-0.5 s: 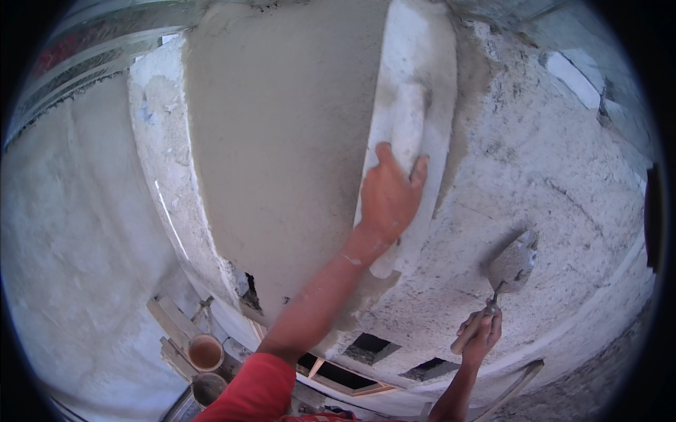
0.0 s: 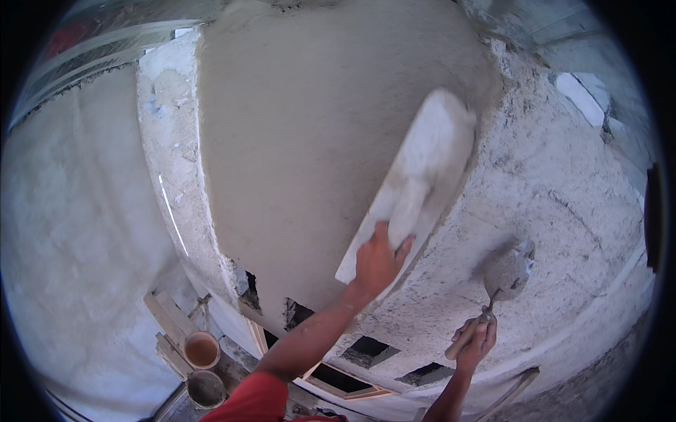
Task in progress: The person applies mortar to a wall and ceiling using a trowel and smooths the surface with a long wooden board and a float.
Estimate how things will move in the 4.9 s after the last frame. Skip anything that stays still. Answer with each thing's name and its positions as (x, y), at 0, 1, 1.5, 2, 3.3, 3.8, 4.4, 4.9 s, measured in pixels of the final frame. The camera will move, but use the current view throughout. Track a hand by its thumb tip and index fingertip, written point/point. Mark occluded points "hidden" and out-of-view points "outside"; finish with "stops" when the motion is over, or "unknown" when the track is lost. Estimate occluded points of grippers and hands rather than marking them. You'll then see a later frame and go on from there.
long white plastering float: (412, 192) (437, 186) (413, 189) (393, 202) (302, 124) (348, 217) (218, 277) (197, 288)
metal trowel with wooden handle: (501, 285) (497, 287) (499, 286) (491, 278) (505, 291) (485, 290) (281, 322) (242, 234)
left hand: (412, 238)/(389, 224) (436, 224)/(412, 210) (415, 229)/(390, 219) (393, 246)/(369, 237) (301, 114)/(288, 125) (345, 252)/(328, 242) (208, 290)/(217, 286) (200, 322)/(193, 309)
right hand: (487, 322)/(482, 307) (484, 324)/(479, 309) (486, 325)/(480, 310) (479, 314)/(474, 301) (485, 326)/(483, 309) (455, 331)/(461, 312) (307, 326)/(305, 321) (267, 253)/(261, 239)

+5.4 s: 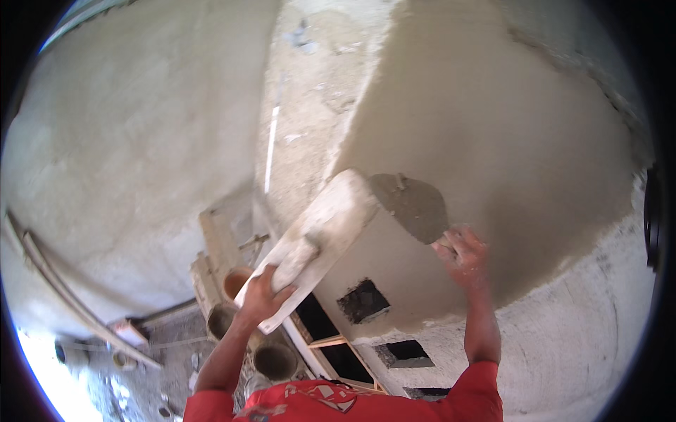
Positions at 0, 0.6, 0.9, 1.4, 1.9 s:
long white plastering float: (308, 248) (280, 266) (275, 270) (272, 275) (265, 279)
metal trowel with wooden handle: (418, 214) (533, 91) (535, 94) (534, 125) (536, 164)
left hand: (294, 289)/(278, 267) (269, 300)/(259, 280) (264, 302)/(254, 283) (261, 306)/(250, 287) (256, 310)/(244, 294)
right hand: (441, 244)/(449, 232) (531, 132)/(535, 124) (542, 118)/(534, 118) (534, 159)/(530, 152) (523, 200)/(518, 189)

